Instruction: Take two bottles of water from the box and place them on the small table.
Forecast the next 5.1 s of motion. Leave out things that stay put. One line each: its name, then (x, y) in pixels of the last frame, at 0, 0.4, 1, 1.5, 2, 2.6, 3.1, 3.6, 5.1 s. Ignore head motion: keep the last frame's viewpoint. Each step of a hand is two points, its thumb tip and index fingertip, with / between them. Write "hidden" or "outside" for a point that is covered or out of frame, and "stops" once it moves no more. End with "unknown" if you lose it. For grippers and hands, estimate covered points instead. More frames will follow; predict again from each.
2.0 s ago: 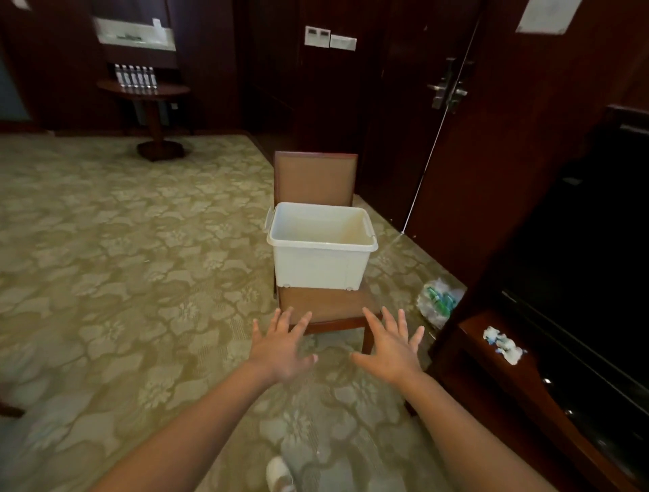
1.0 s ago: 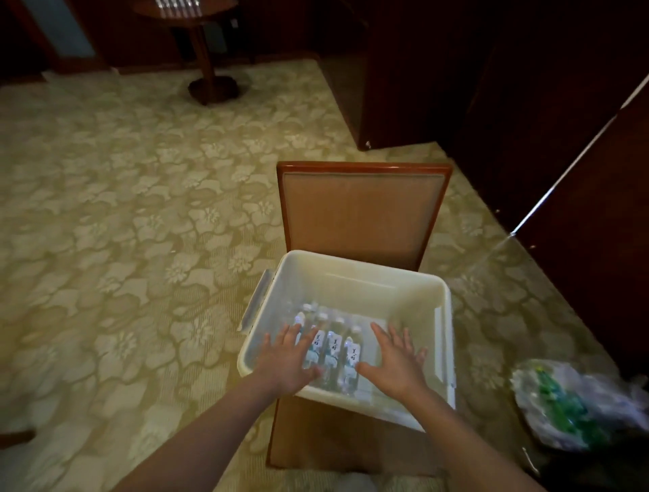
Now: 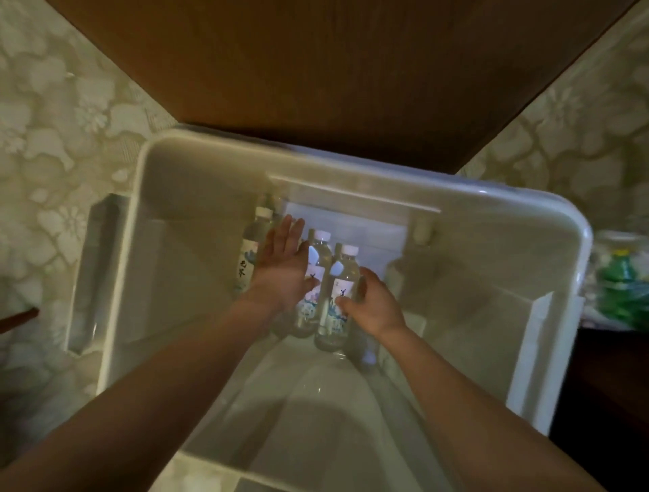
clear water bottle with white cap: (339, 297) (340, 296) (359, 303) (354, 309) (291, 351) outside outside outside outside
clear water bottle with white cap: (313, 282) (313, 282) (338, 284) (325, 294) (234, 356) outside outside outside outside
left hand: (318, 273)/(307, 237) (322, 277)/(307, 237) (340, 292)/(335, 258) (338, 300)/(330, 254) (246, 370)/(208, 297) outside outside outside outside
right hand: (338, 301)/(349, 273) (333, 295)/(347, 276) (352, 297)/(379, 285) (348, 303)/(376, 286) (270, 364)/(304, 308) outside outside outside outside

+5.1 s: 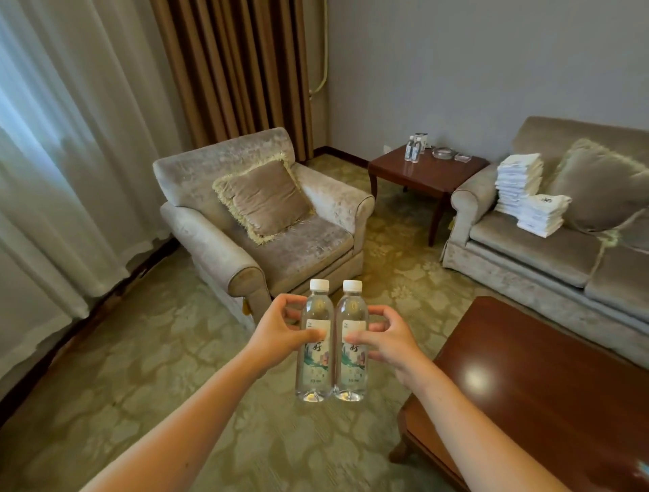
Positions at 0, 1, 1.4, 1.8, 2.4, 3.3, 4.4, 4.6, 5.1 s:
clear water bottle with white cap: (351, 342) (377, 184) (391, 155) (407, 149) (437, 127) (445, 139) (439, 160) stops
clear water bottle with white cap: (316, 342) (360, 179) (376, 147) (394, 141) (426, 119) (438, 130) (431, 153) stops
left hand: (323, 334)/(307, 304) (363, 171)/(355, 163) (380, 141)/(376, 135) (398, 136)/(395, 131) (430, 115)/(425, 111) (440, 128)/(442, 124) (431, 156)/(434, 148) (432, 152)/(436, 147) (434, 147)/(437, 145)
right hand: (345, 340)/(360, 313) (373, 174)/(381, 168) (387, 145)/(396, 141) (404, 139)/(412, 137) (435, 118)/(441, 115) (443, 131)/(450, 130) (434, 158)/(443, 151) (435, 157)/(445, 148) (439, 149)/(441, 147)

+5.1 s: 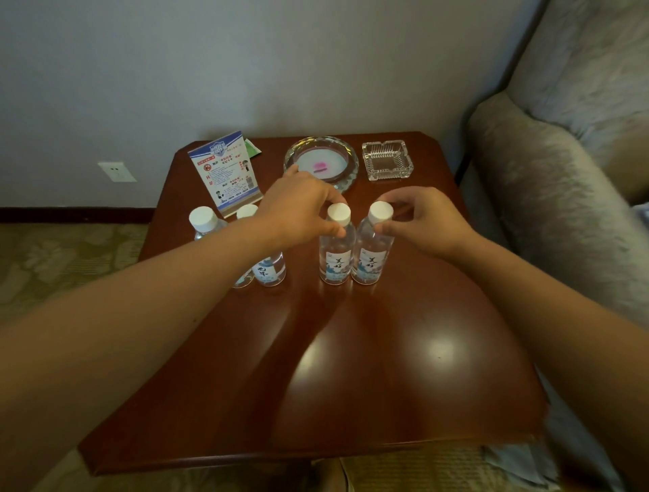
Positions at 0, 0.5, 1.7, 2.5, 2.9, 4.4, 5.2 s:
clear water bottle with white cap: (372, 246) (338, 246) (339, 249) (339, 249) hidden hidden hidden
clear water bottle with white cap: (337, 248) (301, 245) (302, 248) (302, 248) hidden hidden hidden
left hand: (346, 227)/(346, 204) (306, 225)/(307, 205) (305, 295)/(315, 185) unknown
right hand: (375, 228)/(373, 209) (337, 230)/(333, 212) (370, 311)/(395, 209) unknown

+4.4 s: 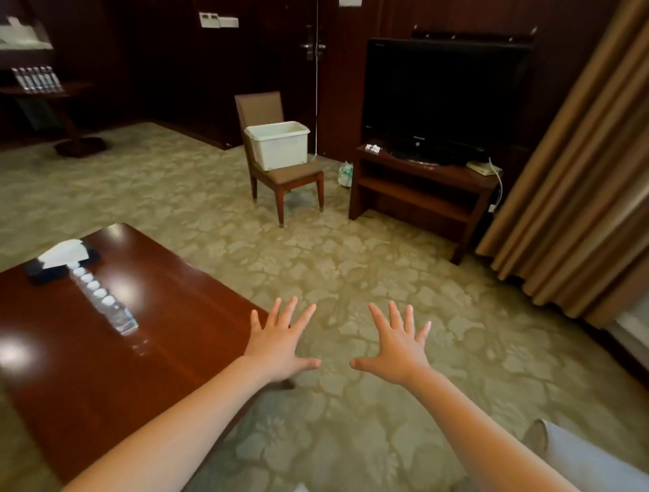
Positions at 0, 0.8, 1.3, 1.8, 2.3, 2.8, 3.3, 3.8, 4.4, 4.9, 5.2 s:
left hand: (324, 361)/(314, 301) (340, 199)/(334, 175) (329, 158)/(320, 140) (308, 138)/(300, 125) (282, 121)/(276, 110) (273, 118)/(264, 111) (273, 137)/(264, 137) (273, 154)/(264, 154) stops
right hand: (349, 357)/(373, 298) (350, 199)/(361, 174) (336, 154)/(339, 135) (314, 135)/(316, 119) (289, 117)/(291, 105) (276, 116)/(277, 108) (276, 136)/(276, 136) (278, 153)/(275, 154) (274, 154)/(275, 158) stops

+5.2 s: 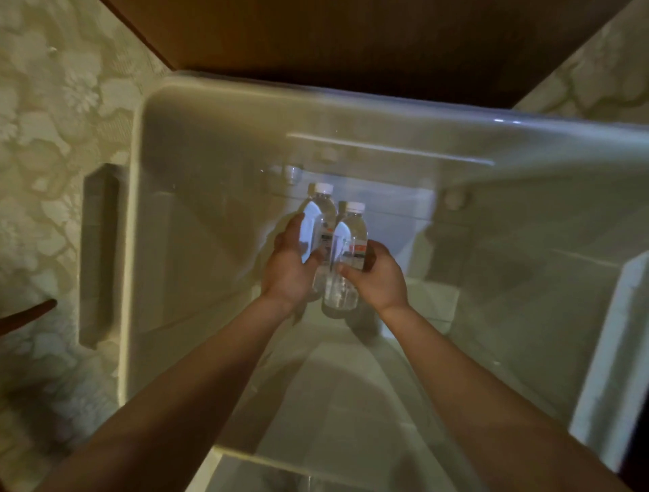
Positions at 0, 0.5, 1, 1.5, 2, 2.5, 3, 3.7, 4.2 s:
clear water bottle with white cap: (346, 258) (345, 260) (334, 291) outside outside outside outside outside outside
clear water bottle with white cap: (315, 235) (312, 244) (269, 276) outside outside outside outside outside outside
left hand: (321, 245)/(299, 212) (320, 245)/(303, 222) (276, 293)/(257, 240) unknown
right hand: (339, 267)/(354, 251) (336, 262)/(352, 253) (329, 306)/(330, 289) outside unknown

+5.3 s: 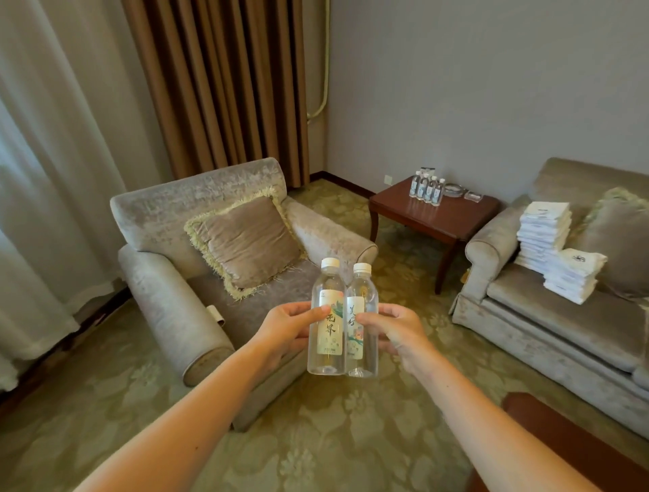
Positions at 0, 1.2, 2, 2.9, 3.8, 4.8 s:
clear water bottle with white cap: (362, 322) (435, 181) (474, 156) (476, 177) (467, 200) (467, 196)
clear water bottle with white cap: (328, 319) (417, 177) (459, 154) (465, 175) (457, 199) (458, 193)
left hand: (327, 310)/(326, 309) (417, 174)/(417, 174) (461, 152)/(460, 151) (463, 177)/(465, 173) (454, 204)/(457, 194) (460, 190)/(464, 187)
right hand: (355, 318)/(361, 312) (433, 181)/(435, 177) (474, 156)/(475, 153) (474, 178)/(479, 176) (464, 205)/(471, 196) (469, 192)/(470, 192)

